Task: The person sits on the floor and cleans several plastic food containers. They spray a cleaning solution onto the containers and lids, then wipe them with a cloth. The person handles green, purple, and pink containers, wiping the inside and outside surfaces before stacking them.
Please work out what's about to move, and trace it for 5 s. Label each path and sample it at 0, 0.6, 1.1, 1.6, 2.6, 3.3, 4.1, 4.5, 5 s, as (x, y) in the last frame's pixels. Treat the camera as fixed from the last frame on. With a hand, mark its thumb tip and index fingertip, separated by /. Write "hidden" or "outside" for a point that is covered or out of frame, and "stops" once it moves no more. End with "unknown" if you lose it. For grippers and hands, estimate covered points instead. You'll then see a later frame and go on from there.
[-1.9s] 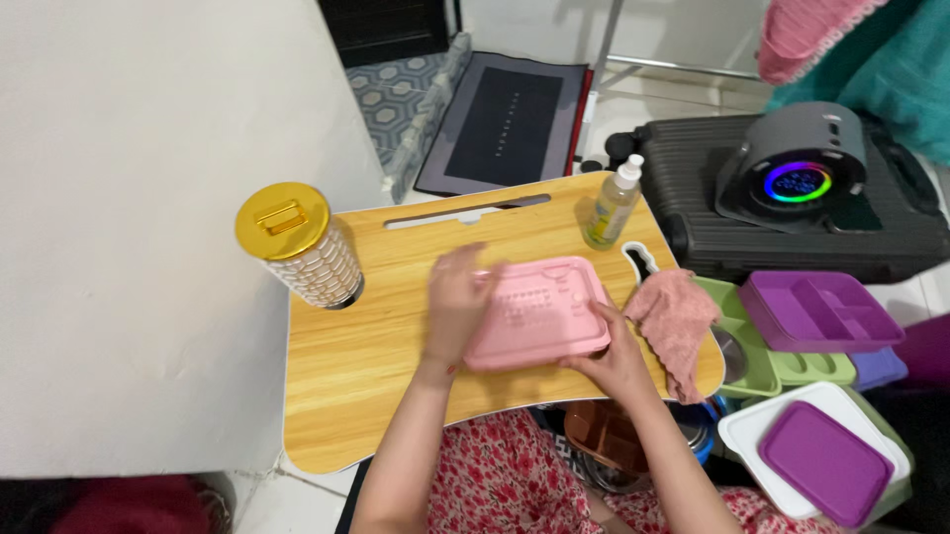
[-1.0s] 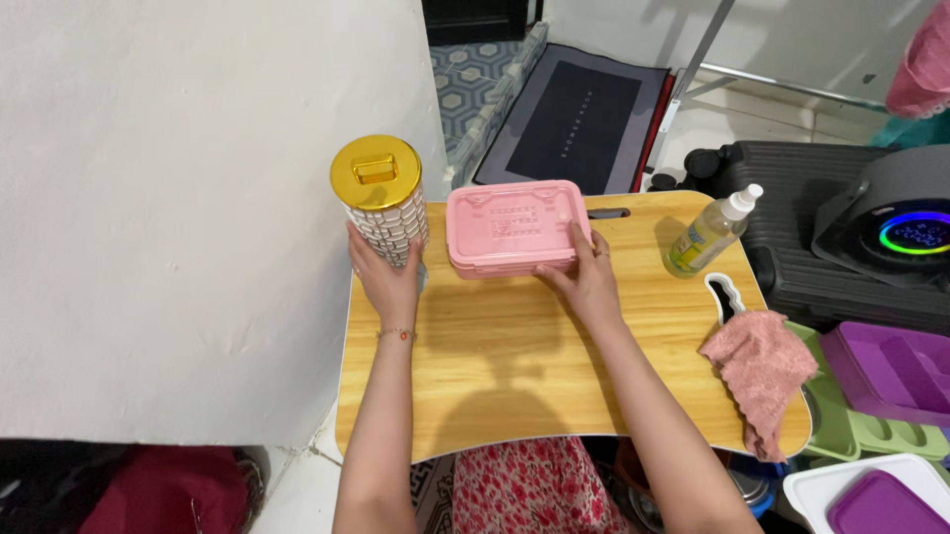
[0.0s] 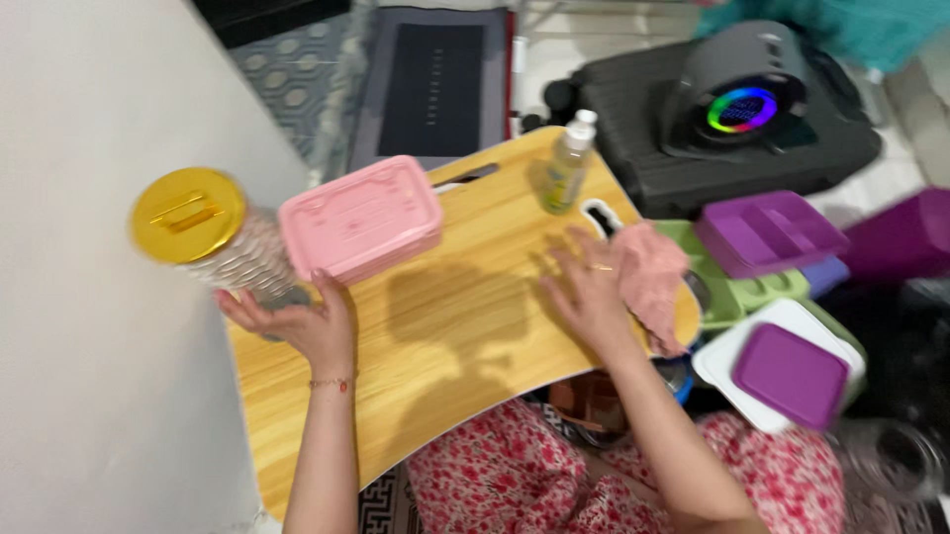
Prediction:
pink cloth: (649, 276) (624, 382) (704, 368) (724, 375) (815, 429) (691, 441) stops
green divided container: (698, 282) (698, 282) (698, 282) (706, 280) (624, 355) (513, 261) stops
clear spray bottle: (568, 163) (568, 163) (568, 163) (568, 163) (568, 163) (568, 163) (602, 229) hidden hidden
left hand: (320, 273)/(237, 289) (656, 398)/(634, 340) (684, 464)/(683, 422) (664, 488)/(674, 451) (518, 349)/(527, 319) (450, 292)/(426, 243) (454, 280)/(423, 241) stops
right hand: (546, 283)/(553, 250) (639, 383)/(639, 352) (700, 342)/(717, 321) (745, 344)/(742, 344) (680, 438)/(708, 427) (588, 196)/(616, 156) (594, 245)/(582, 220) (569, 243)/(561, 219) (582, 240)/(577, 221)

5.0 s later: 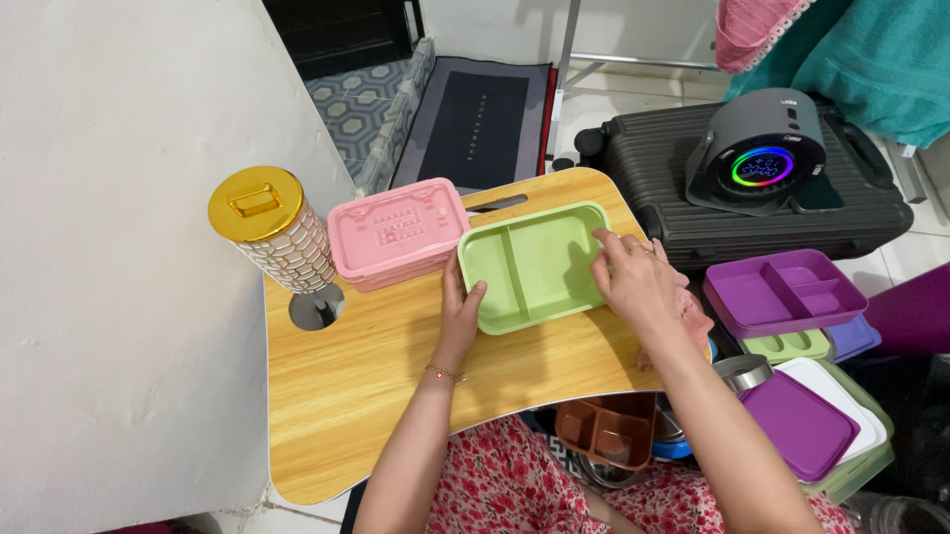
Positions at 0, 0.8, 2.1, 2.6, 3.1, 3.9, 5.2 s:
pink cloth: (690, 314) (690, 314) (690, 314) (649, 271) (587, 290) (545, 260) (536, 317)
green divided container: (537, 267) (539, 267) (543, 275) (551, 287) (554, 285) (542, 277) (549, 286)
clear spray bottle: hidden (528, 279) (625, 178) stops
left hand: (483, 282)/(458, 248) (469, 275)/(460, 246) (475, 274)/(464, 246) (478, 281)/(471, 254) (491, 281)/(480, 247) (488, 289)/(471, 251) (486, 286)/(474, 252)
right hand: (604, 252)/(600, 234) (523, 280)/(518, 256) (628, 157)/(661, 122) (653, 314)/(649, 287) (561, 344)/(550, 318) (567, 297)/(557, 270) (539, 299)/(540, 292)

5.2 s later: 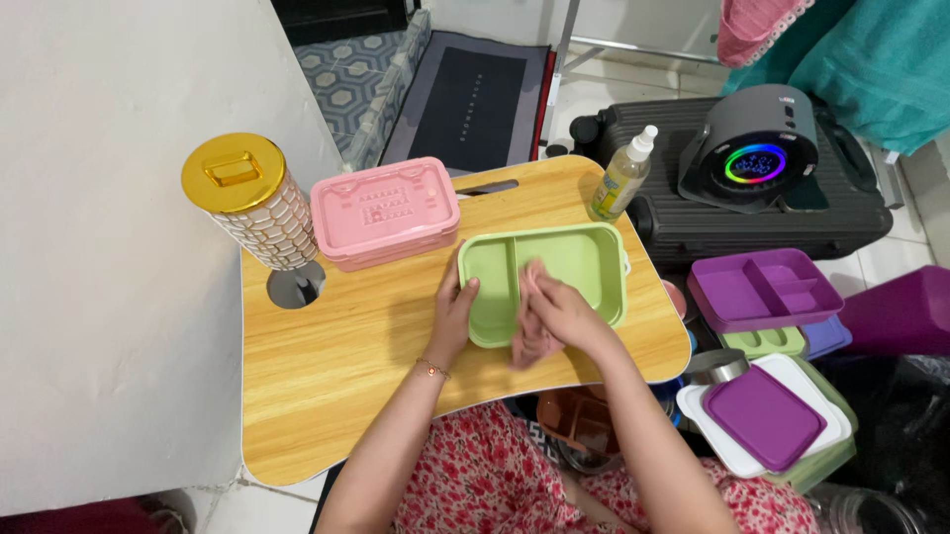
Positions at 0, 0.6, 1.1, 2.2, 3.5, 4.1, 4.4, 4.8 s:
pink cloth: (531, 319) (522, 280) (491, 316) (547, 299) (526, 315) (521, 291) (504, 319) (568, 257)
right hand: (531, 295)/(531, 288) (485, 293)/(488, 266) (491, 328)/(494, 300) (557, 277)/(544, 263) (522, 289)/(513, 281) (498, 298)/(501, 259) (508, 339)/(497, 310) (558, 274)/(556, 251)

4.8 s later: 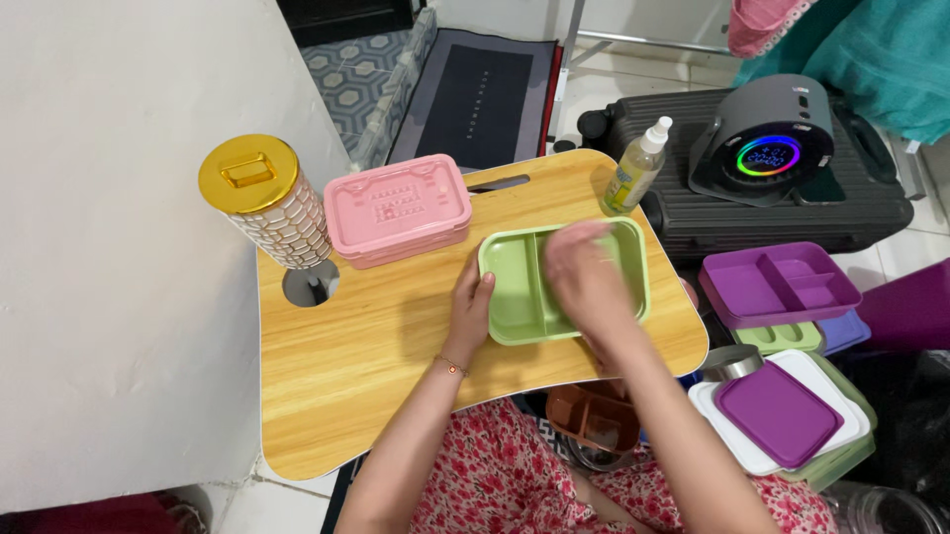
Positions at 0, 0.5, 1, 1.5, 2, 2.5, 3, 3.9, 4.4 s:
pink cloth: (576, 252) (611, 261) (606, 351) (585, 347) (589, 268) (559, 316) (602, 272) (548, 323) (530, 344)
right hand: (566, 269)/(564, 246) (596, 274)/(602, 250) (581, 310)/(584, 302) (542, 320)/(546, 322) (577, 287)/(571, 269) (563, 337)/(542, 329) (579, 284)/(588, 263) (542, 328)/(537, 316) (517, 331)/(504, 314)

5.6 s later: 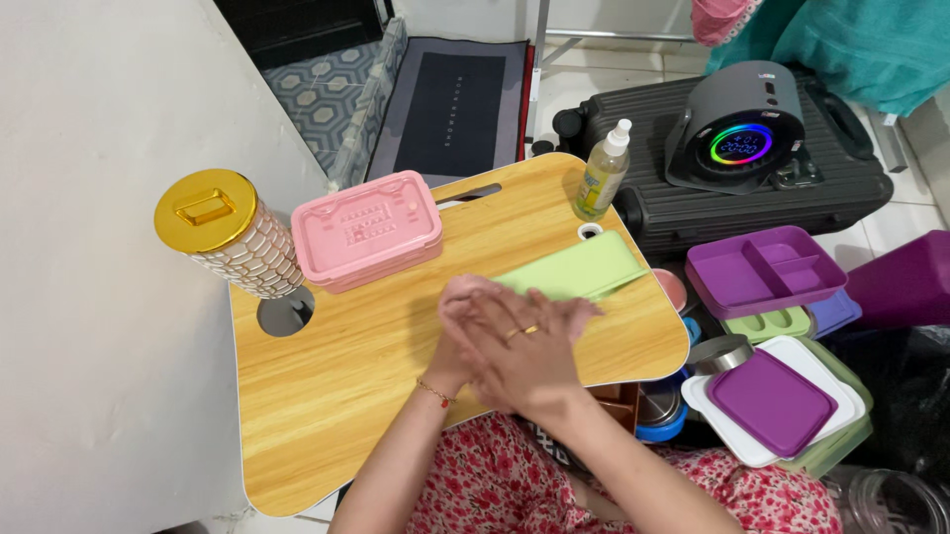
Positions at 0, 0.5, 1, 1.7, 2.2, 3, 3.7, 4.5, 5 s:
pink cloth: (490, 309) (633, 258) (618, 352) (650, 306) (598, 325) (631, 308) (667, 299) (560, 338) (617, 377)
green divided container: (564, 274) (556, 292) (572, 320) (582, 310) (577, 298) (572, 312) (570, 306) (584, 306) (577, 335)
left hand: (511, 335)/(499, 292) (503, 335)/(483, 285) (512, 343)/(519, 314) (537, 393)/(525, 290) (539, 379)/(500, 276) (544, 385)/(510, 282) (543, 371)/(485, 288) (495, 342)/(513, 341) (510, 358)/(503, 349)
right hand: (463, 364)/(459, 318) (634, 261)/(634, 235) (628, 300)/(623, 274) (648, 317)/(643, 289) (504, 348)/(494, 320) (553, 290)/(550, 273) (689, 299)/(679, 282) (473, 368)/(466, 345) (665, 300)/(651, 293)

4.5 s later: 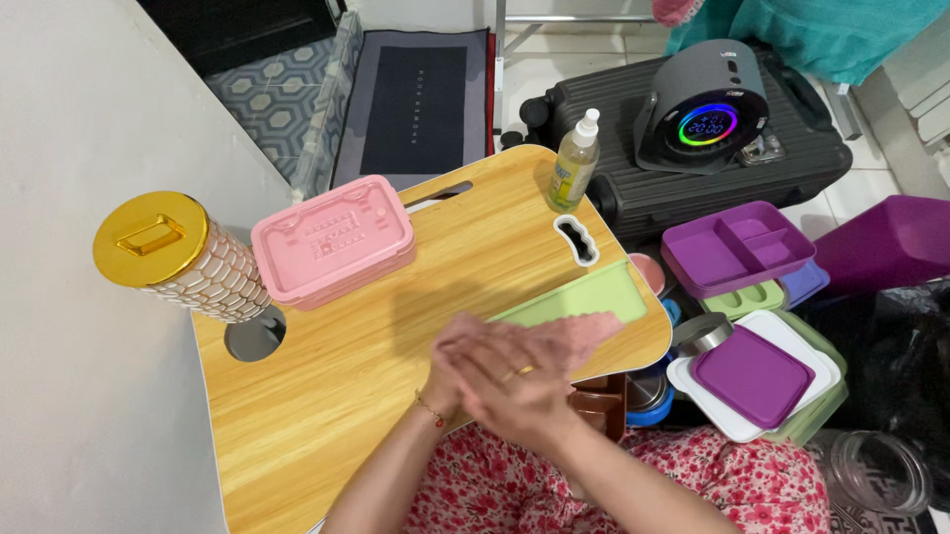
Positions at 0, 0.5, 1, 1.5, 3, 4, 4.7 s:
pink cloth: (542, 341) (601, 370) (780, 298) (622, 316) (766, 324) (722, 422) (703, 365)
green divided container: (564, 304) (559, 331) (567, 324) (554, 329) (553, 312) (482, 302) (441, 313)
green cutlery tray lid: (745, 300) (745, 300) (745, 300) (745, 300) (745, 292) (686, 302) (623, 254)
left hand: (476, 349)/(494, 344) (492, 361)/(485, 353) (554, 429)/(528, 368) (558, 415)/(511, 372) (657, 448)/(661, 424) (500, 368)/(491, 351) (588, 275)/(581, 246)
right hand: (455, 378)/(446, 356) (643, 291)/(629, 284) (869, 303)/(830, 265) (566, 313)/(569, 288) (771, 289)/(782, 302) (753, 366)/(751, 350) (729, 333)/(737, 314)

